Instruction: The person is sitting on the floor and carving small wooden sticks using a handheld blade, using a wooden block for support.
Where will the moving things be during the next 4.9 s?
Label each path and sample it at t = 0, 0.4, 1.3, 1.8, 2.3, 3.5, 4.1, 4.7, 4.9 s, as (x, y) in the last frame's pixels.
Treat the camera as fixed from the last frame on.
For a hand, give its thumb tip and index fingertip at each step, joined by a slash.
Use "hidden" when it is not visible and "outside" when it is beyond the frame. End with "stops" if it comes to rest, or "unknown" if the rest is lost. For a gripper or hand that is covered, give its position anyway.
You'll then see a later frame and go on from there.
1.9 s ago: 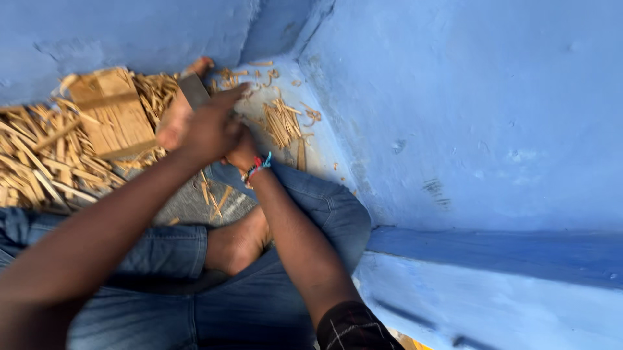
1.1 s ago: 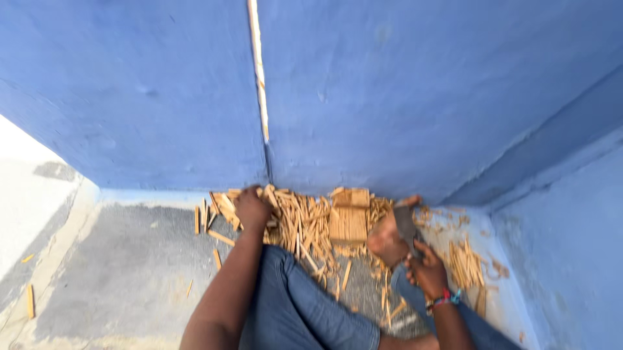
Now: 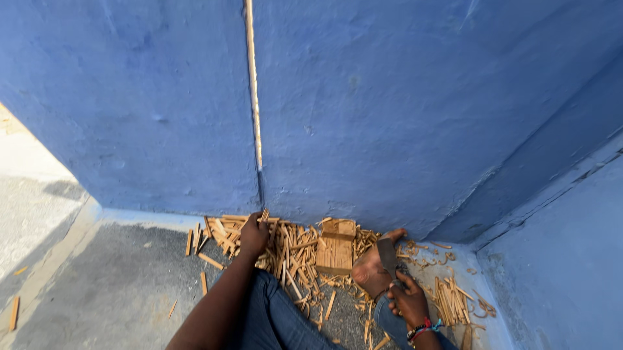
wide flat metal chisel: (390, 264) (393, 268) (396, 271) (405, 269) (406, 274) (403, 278) (372, 280) (357, 290) (357, 291)
small thin wooden stick: hidden hidden hidden hidden (297, 222) (338, 259) (345, 252) stops
left hand: (265, 220)/(263, 214) (268, 222)/(272, 222) (248, 227)/(232, 218) (265, 233)/(264, 228) (300, 235)/(299, 231) (336, 271)/(330, 268) (337, 265)/(341, 256) (338, 272)/(338, 269) (338, 272)/(339, 267)
right hand: (393, 286)/(398, 274) (393, 288)/(399, 276) (399, 291)/(403, 278) (408, 293)/(412, 281) (408, 296)/(413, 284) (404, 302)/(410, 289) (366, 304)/(371, 292) (352, 319)/(357, 306) (350, 319)/(360, 306)

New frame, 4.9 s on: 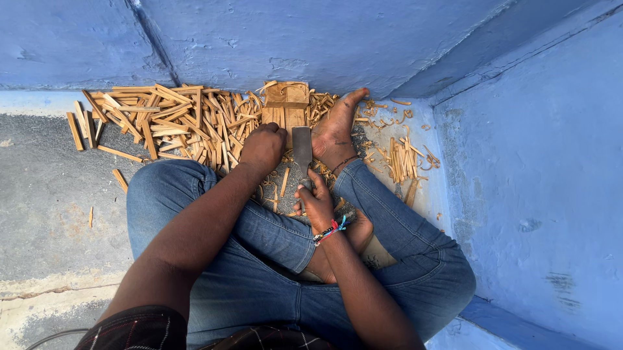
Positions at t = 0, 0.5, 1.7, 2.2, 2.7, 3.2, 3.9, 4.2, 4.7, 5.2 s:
wide flat metal chisel: (303, 157) (293, 164) (288, 161) (289, 141) (285, 128) (339, 136) (307, 159) (307, 181) (294, 156) (291, 148)
left hand: (280, 142)/(280, 135) (323, 189)/(321, 186) (321, 188)/(314, 187) (324, 169)/(317, 170) (309, 129)/(307, 133) (266, 111)/(268, 109) (275, 144)/(285, 130) (313, 163)/(318, 161) (327, 185)/(321, 184) (326, 172)/(325, 172)
right hand: (299, 187)/(307, 170) (293, 207)/(294, 203) (288, 200)/(287, 202) (287, 181)/(287, 183) (282, 164)/(285, 153) (333, 175)/(347, 147) (307, 193)/(316, 170) (302, 202)/(308, 184) (294, 201)/(295, 203) (293, 190)/(292, 191)

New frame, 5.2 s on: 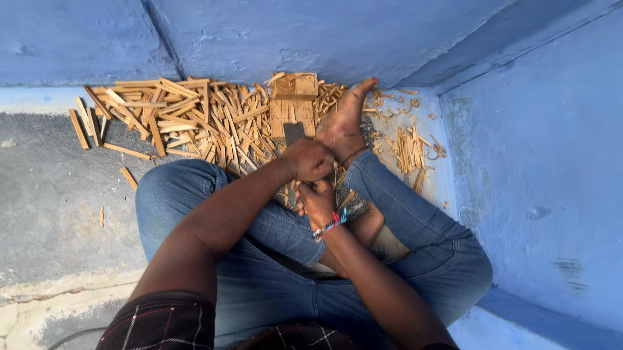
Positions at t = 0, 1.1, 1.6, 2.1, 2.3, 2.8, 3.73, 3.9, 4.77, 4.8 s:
wide flat metal chisel: (296, 142) (304, 152) (330, 126) (317, 150) (314, 154) (313, 154) (317, 160) (317, 160) (297, 160) (296, 161)
left hand: (332, 166)/(329, 166) (315, 117)/(317, 118) (287, 138)/(293, 123) (286, 138)/(295, 127) (285, 137)/(289, 128) (292, 135)/(293, 126) (285, 143)/(292, 131) (281, 140)/(285, 131) (325, 188)/(317, 189) (325, 188)/(318, 189)
right hand: (298, 185)/(297, 186) (303, 160)/(306, 145) (325, 160)/(335, 137) (314, 180)/(323, 160) (313, 182)/(321, 162) (311, 183)/(320, 163) (314, 193)/(324, 171) (314, 193)/(324, 170) (299, 205)/(301, 205) (298, 205)/(300, 205)

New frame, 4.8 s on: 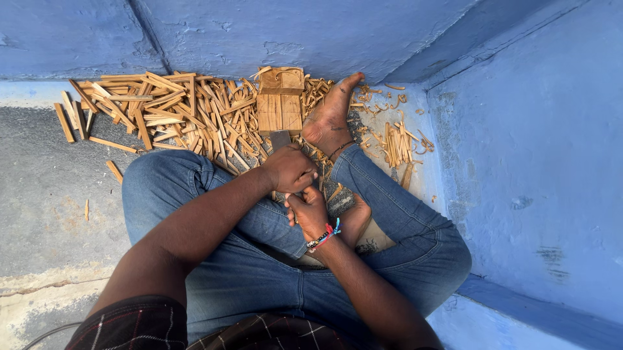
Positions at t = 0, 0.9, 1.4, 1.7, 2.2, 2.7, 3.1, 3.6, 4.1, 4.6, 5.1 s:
wide flat metal chisel: (282, 150) (292, 137) (336, 119) (317, 132) (320, 132) (318, 133) (321, 132) (317, 135) (298, 140) (300, 154) (283, 145)
small thin wooden stick: (278, 110) hidden hidden (280, 105) (279, 109) (288, 110) (295, 114) (288, 102) (284, 104) stops
left hand: (312, 177)/(306, 178) (305, 107)/(306, 114) (270, 115)/(274, 104) (275, 125)/(275, 116) (277, 117)/(274, 115) (278, 118)/(278, 116) (282, 129)/(282, 123) (276, 120)/(275, 116) (277, 123)/(277, 121) (298, 136)/(298, 130) (321, 164)/(309, 169)
right hand: (286, 194)/(288, 194) (282, 145)/(283, 134) (323, 155)/(340, 129) (310, 165)/(321, 143) (312, 162)/(323, 142) (309, 163)/(320, 143) (312, 161)/(322, 142) (307, 164)/(317, 145) (296, 172)/(304, 150) (295, 182)/(302, 161) (292, 188)/(292, 188)

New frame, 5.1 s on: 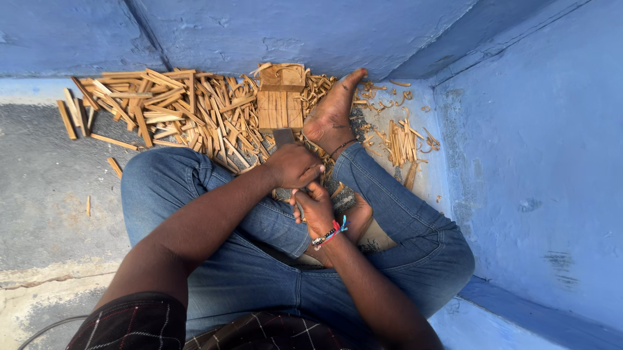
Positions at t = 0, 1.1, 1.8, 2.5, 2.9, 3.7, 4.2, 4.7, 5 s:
wide flat metal chisel: (286, 148) (287, 117) (289, 139) (288, 114) (292, 106) (352, 113) (351, 112) (341, 113) (340, 111)
small thin wooden stick: (283, 108) (283, 108) (283, 108) hidden hidden (299, 107) (307, 122) (288, 135) (288, 131)
left hand: (323, 168)/(312, 172) (319, 136)/(312, 139) (327, 160)/(324, 161) (322, 129)/(318, 134) (315, 113)/(314, 115) (283, 118)/(289, 106) (294, 119)/(304, 121) (280, 124)/(292, 124) (295, 131)/(299, 130)
right hand: (294, 192)/(294, 191) (289, 157)/(288, 158) (296, 184)/(296, 183) (293, 154)/(293, 154) (296, 143)/(295, 137) (343, 137)/(351, 122) (342, 138)/(349, 125) (333, 142)/(342, 124) (332, 143)/(343, 125)

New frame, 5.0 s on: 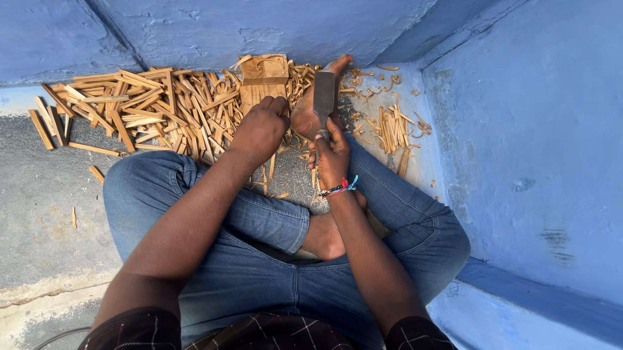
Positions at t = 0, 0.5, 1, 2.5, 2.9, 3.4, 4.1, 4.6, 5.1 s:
wide flat metal chisel: (323, 105) (320, 110) (307, 117) (271, 111) (316, 125) (290, 141) (277, 136) (275, 125) (273, 117)
small thin wooden stick: (271, 129) (271, 124) hidden hidden hidden hidden hidden hidden (265, 93)
left hand: (277, 128)/(282, 127) (262, 112)/(274, 108) (262, 129)/(274, 113) (257, 117)/(267, 104) (262, 127)/(268, 103) (259, 119)/(268, 103) (262, 116)/(268, 104) (265, 120)/(270, 109) (271, 131)/(269, 108)
right hand: (317, 138)/(327, 119) (313, 142)/(323, 123) (302, 148)/(309, 129) (273, 131)/(276, 121) (314, 152)/(317, 138) (296, 168)/(296, 154) (284, 160)/(283, 148) (279, 147)/(279, 136) (277, 140)/(275, 129)

